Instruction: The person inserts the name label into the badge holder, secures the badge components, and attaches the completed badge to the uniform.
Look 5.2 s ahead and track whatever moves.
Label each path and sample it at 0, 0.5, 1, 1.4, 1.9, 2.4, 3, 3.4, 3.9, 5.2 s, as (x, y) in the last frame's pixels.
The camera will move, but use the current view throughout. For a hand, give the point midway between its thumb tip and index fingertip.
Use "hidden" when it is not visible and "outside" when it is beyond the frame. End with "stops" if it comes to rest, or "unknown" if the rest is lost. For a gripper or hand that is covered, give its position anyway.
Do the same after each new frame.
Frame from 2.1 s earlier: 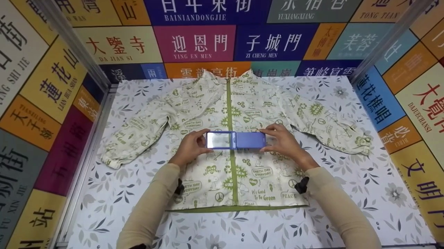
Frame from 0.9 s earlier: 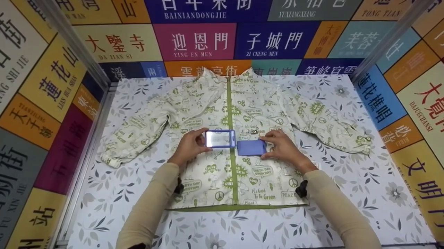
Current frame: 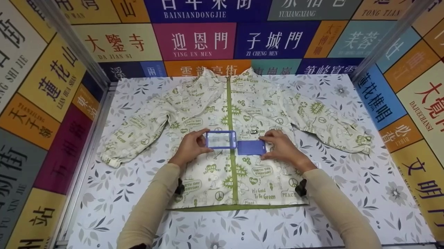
white printed name card: hidden hidden hidden (315, 172) (315, 172) (315, 172) (315, 172) (314, 172) (314, 169) (308, 150)
right hand: (264, 144) (263, 142) (277, 139) (298, 143) (316, 154) (319, 159) (320, 159) (320, 160) (320, 156) (322, 144)

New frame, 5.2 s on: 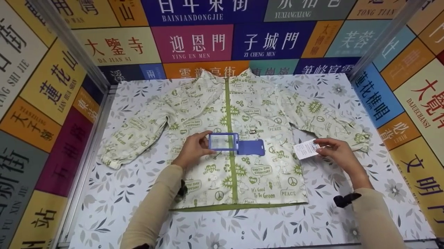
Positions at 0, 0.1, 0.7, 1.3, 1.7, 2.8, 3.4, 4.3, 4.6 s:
white printed name card: (307, 149) (304, 148) (284, 141) (260, 137) (255, 138) (252, 139) (250, 139) (245, 139) (244, 139)
right hand: (320, 143) (317, 142) (296, 137) (273, 132) (267, 132) (264, 133) (262, 134) (257, 135) (256, 134)

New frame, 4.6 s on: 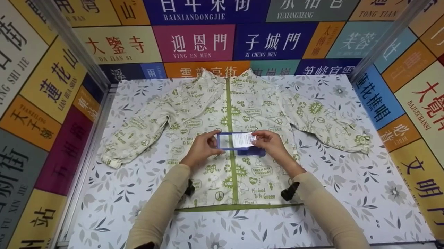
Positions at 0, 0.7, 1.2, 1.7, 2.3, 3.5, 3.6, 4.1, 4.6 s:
white printed name card: (244, 140) (241, 140) (240, 140) (239, 139) (237, 139) stops

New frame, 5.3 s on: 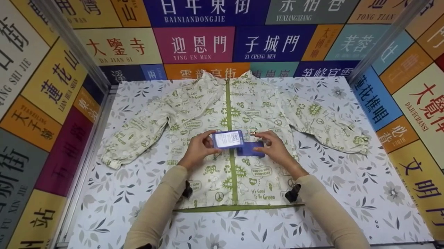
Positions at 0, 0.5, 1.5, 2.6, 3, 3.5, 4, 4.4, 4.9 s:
solid blue badge holder back cover: (250, 149) (251, 149) (253, 148) (252, 139) (251, 140) (251, 141) (251, 141) (250, 142) (247, 142)
right hand: (258, 138) (262, 144) (264, 146) (266, 137) (265, 137) (265, 139) (264, 139) (263, 139) (259, 140)

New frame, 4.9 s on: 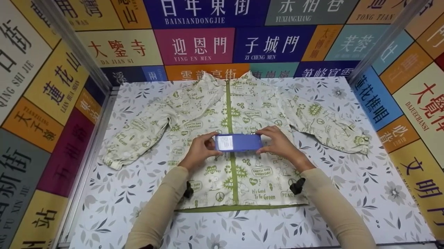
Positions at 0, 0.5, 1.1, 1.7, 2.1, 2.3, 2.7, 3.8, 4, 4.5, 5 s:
solid blue badge holder back cover: (247, 142) (244, 143) (243, 142) (240, 142) (238, 142) (237, 142) (236, 142) stops
right hand: (260, 140) (258, 140) (256, 139) (254, 139) (253, 138) (252, 139) (250, 139) stops

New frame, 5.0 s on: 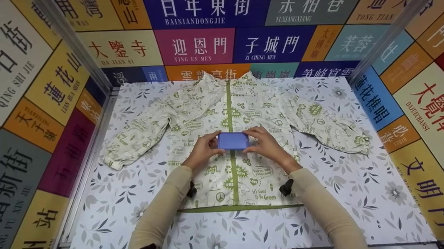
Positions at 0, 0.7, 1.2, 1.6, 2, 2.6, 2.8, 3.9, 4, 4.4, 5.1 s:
left hand: (227, 138) (227, 139) (229, 141) (232, 143) (233, 145) (233, 149) (233, 149) (229, 148) stops
right hand: (247, 138) (251, 133) (253, 131) (255, 127) (252, 123) (248, 121) (247, 121) (257, 122) (257, 123) (258, 125) (258, 130)

